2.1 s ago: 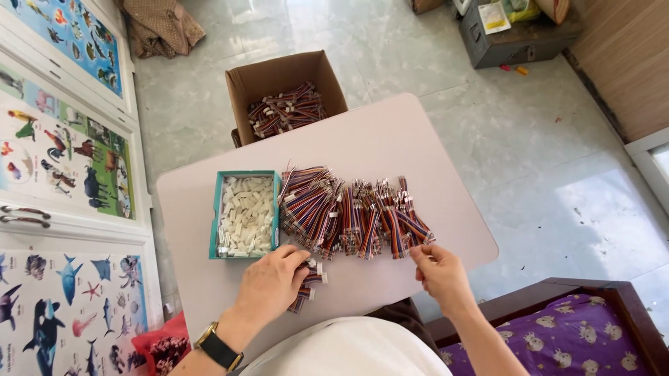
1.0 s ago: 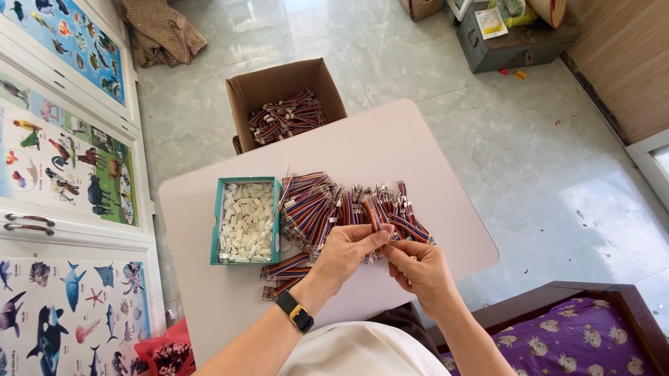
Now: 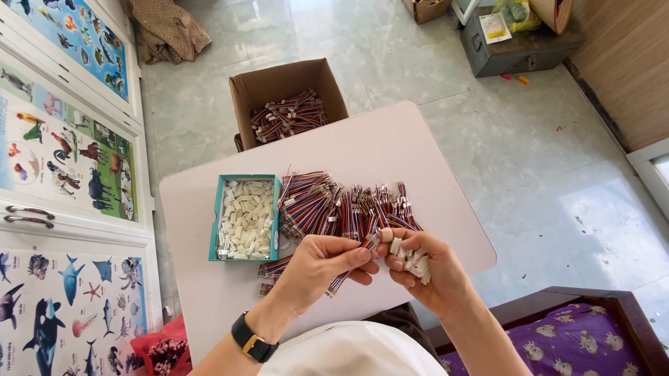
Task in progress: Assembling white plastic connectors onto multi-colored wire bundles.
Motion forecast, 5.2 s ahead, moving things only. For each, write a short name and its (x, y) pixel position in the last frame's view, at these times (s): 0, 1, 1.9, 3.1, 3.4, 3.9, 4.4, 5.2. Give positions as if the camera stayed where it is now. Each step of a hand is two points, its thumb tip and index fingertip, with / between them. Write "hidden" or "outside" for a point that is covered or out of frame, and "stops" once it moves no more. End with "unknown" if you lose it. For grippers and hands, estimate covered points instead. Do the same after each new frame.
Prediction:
multi-colored wire bundle: (350, 266) (332, 291) (327, 287) (332, 281) (331, 279) (329, 279) (333, 268) (339, 254)
handful of white plastic connectors: (414, 262) (410, 285) (407, 275) (403, 273) (394, 265) (390, 266) (387, 263) (386, 259)
left hand: (366, 253)/(376, 251) (360, 281)/(365, 291) (355, 283)/(359, 287) (359, 280)/(358, 287) (358, 273)/(354, 284) (349, 268)/(346, 286) (345, 269)/(340, 287) (341, 258)/(339, 268)
right hand: (406, 244)/(385, 234) (384, 268)/(373, 262) (378, 271)/(373, 265) (376, 270)/(372, 264) (366, 269)/(364, 264) (360, 268)/(359, 264) (357, 265)/(356, 261) (360, 256)/(357, 250)

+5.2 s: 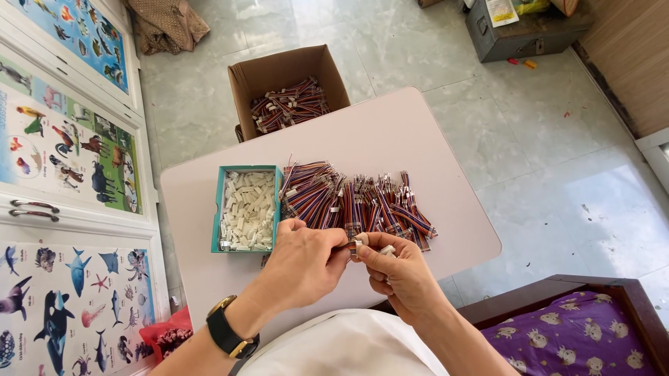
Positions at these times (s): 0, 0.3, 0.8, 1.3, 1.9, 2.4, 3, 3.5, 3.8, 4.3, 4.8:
multi-colored wire bundle: (341, 248) (340, 242) (343, 246) (303, 263) hidden hidden hidden hidden hidden hidden hidden
multi-colored wire bundle: hidden (411, 219) (411, 219) (407, 224) (373, 213) (360, 251) (346, 259) (348, 280) (347, 298) (336, 284) (331, 284)
handful of white plastic connectors: (388, 252) (390, 267) (385, 264) (395, 263) (407, 262) (414, 261) (409, 258) (401, 283) (392, 294) (417, 283) (415, 284)
left hand: (343, 251)/(340, 261) (351, 250)/(346, 238) (345, 255)/(343, 256) (303, 261)/(303, 251) (381, 236)/(391, 232) (374, 232)/(388, 233) (361, 245)/(372, 248) (363, 268)/(372, 276) (367, 289)/(372, 298) (365, 277)/(366, 287) (361, 273)/(361, 284)
right hand: (362, 249)/(359, 243) (366, 243)/(364, 239) (360, 248)/(359, 245) (427, 236)/(430, 222) (387, 242)/(386, 252) (399, 234)/(385, 239) (403, 240)/(385, 233) (377, 262)/(371, 257) (365, 268)/(360, 273) (385, 265)/(373, 258) (380, 264)/(371, 258)

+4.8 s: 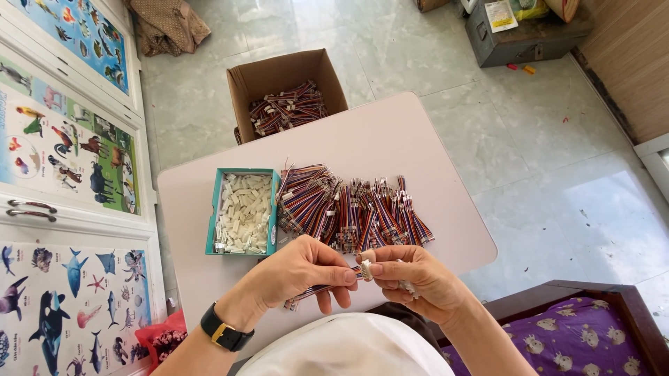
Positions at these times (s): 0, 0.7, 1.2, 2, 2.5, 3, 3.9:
multi-colored wire bundle: (323, 287) (324, 283) (326, 276) (326, 277) (311, 272) (301, 274) hidden
multi-colored wire bundle: hidden hidden hidden hidden (385, 223) (388, 226) (358, 251)
handful of white plastic connectors: (408, 287) (390, 265) (397, 259) (388, 264) hidden hidden (396, 281)
left hand: (352, 277)/(353, 287) (348, 272)/(343, 290) (352, 257)/(351, 274) (347, 273)/(339, 286) (326, 266)/(331, 276) (311, 265)/(314, 251) (360, 240)/(373, 230)
right hand: (374, 267)/(365, 261) (360, 272)/(359, 268) (368, 263)/(363, 257) (360, 269)/(358, 262) (378, 249)/(376, 255) (399, 263)/(403, 262) (367, 280)/(362, 286)

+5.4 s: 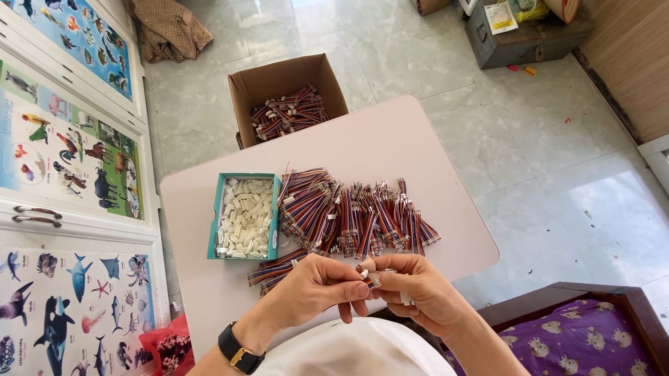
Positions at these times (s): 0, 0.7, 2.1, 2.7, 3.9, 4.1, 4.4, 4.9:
multi-colored wire bundle: (343, 290) (326, 295) (325, 284) (322, 282) (294, 269) hidden hidden hidden
multi-colored wire bundle: hidden hidden hidden hidden (363, 234) (363, 235) (365, 238) (349, 252)
handful of white plastic connectors: (405, 296) (413, 293) (389, 264) (386, 263) hidden hidden (382, 286) (384, 289)
left hand: (363, 289)/(371, 295) (357, 284)/(360, 295) (356, 272)/(349, 291) (343, 276)/(343, 290) (297, 265)/(301, 240) (333, 263)/(330, 266) (355, 257)/(352, 265) (349, 233)/(360, 231)
right hand: (379, 279)/(366, 270) (381, 277)/(370, 267) (365, 269)/(365, 264) (362, 269)/(360, 260) (371, 258)/(367, 260) (362, 260)/(363, 274) (367, 260)/(365, 269) (357, 277)/(357, 284)

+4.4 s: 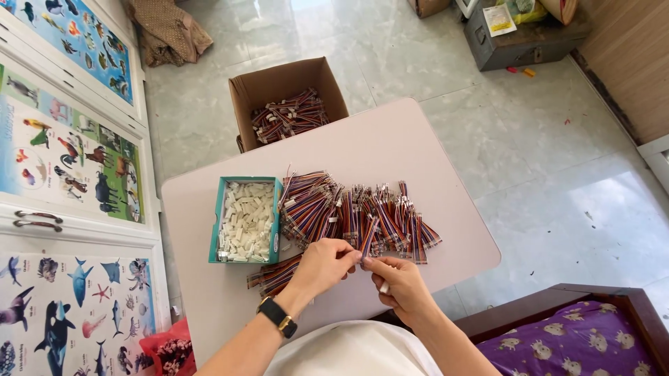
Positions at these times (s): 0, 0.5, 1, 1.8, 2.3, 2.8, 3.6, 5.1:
multi-colored wire bundle: (368, 239) (352, 253) (348, 279) (342, 282) (337, 300) (326, 289) stops
handful of white plastic connectors: (385, 287) (387, 290) (401, 277) (396, 288) (401, 297) (408, 293) (408, 294) (384, 273)
left hand: (358, 258)/(355, 266) (353, 233)/(364, 232) (372, 259)/(376, 267) (361, 276)/(369, 279) (361, 299)/(366, 308) (354, 280)/(356, 290) (353, 279)/(355, 287) (345, 285)/(340, 300)
right hand: (370, 260)/(367, 270) (360, 278)/(360, 285) (372, 240)/(365, 251) (374, 257)/(363, 250) (368, 285)/(355, 279) (376, 270)/(365, 266) (374, 273)/(363, 266) (360, 277)/(357, 270)

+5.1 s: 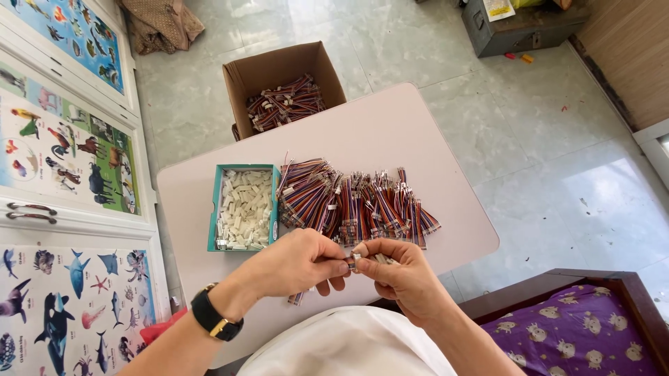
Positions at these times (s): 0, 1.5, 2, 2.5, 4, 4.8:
multi-colored wire bundle: (322, 276) (305, 261) hidden hidden hidden hidden
multi-colored wire bundle: (414, 221) (417, 227) (367, 230) (353, 267) (344, 275) (329, 286)
handful of white plastic connectors: (384, 259) (437, 256) (407, 289) hidden (406, 278) (413, 284)
left hand: (345, 272)/(340, 287) (323, 259)/(324, 252) (367, 244)/(373, 245) (364, 246)/(380, 245) (364, 259)/(373, 261) (360, 275)/(362, 288)
right hand: (359, 264)/(357, 257) (421, 248)/(420, 252) (383, 259)/(370, 262) (396, 240)/(382, 244) (380, 252)/(366, 239) (381, 265)/(370, 258)

